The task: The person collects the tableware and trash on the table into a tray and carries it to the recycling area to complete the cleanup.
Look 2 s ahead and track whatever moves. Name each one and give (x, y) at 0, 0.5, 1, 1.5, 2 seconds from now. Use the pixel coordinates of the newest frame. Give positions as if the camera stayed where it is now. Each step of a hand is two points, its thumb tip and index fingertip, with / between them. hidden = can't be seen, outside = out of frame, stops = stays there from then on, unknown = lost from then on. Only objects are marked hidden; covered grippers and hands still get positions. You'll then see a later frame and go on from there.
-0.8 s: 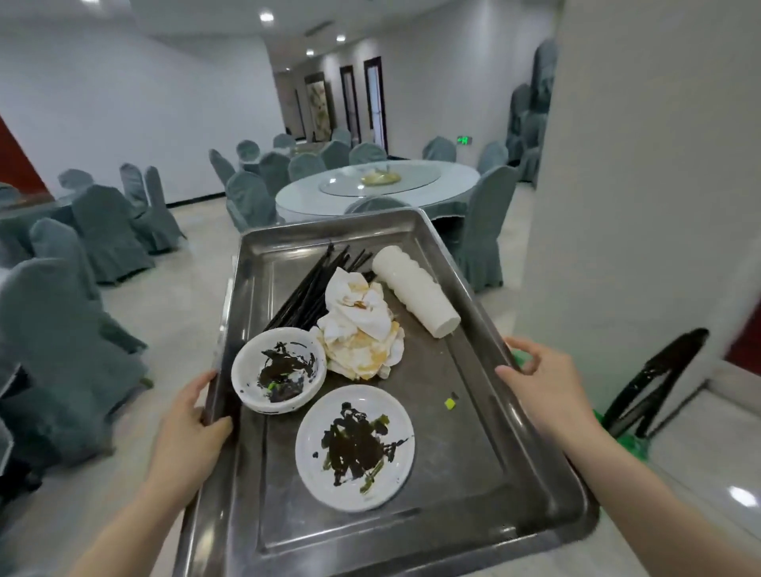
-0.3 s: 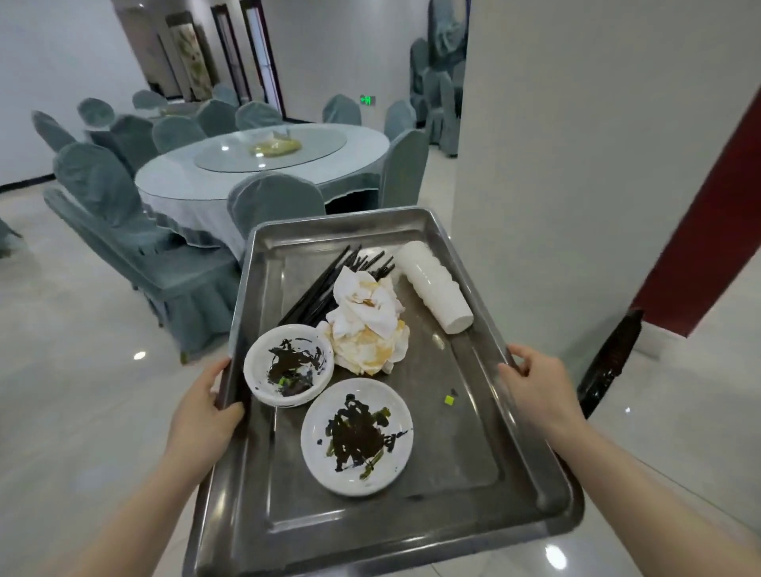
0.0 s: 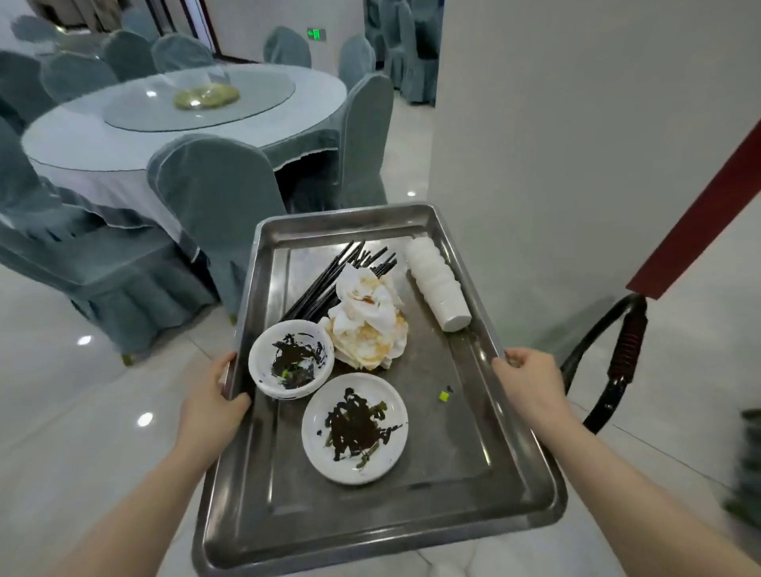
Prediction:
metal tray with dirty tableware and trash: (365, 366) (381, 314) (404, 353) (419, 396) (426, 416)
left hand: (244, 401)/(239, 353) (295, 325)/(297, 295) (329, 347)/(331, 331) (349, 391)/(352, 385) (365, 400)/(368, 396)
right hand: (496, 361)/(493, 365) (468, 334)/(474, 335) (475, 391)/(480, 400) (478, 445)/(477, 452) (477, 465)/(476, 470)

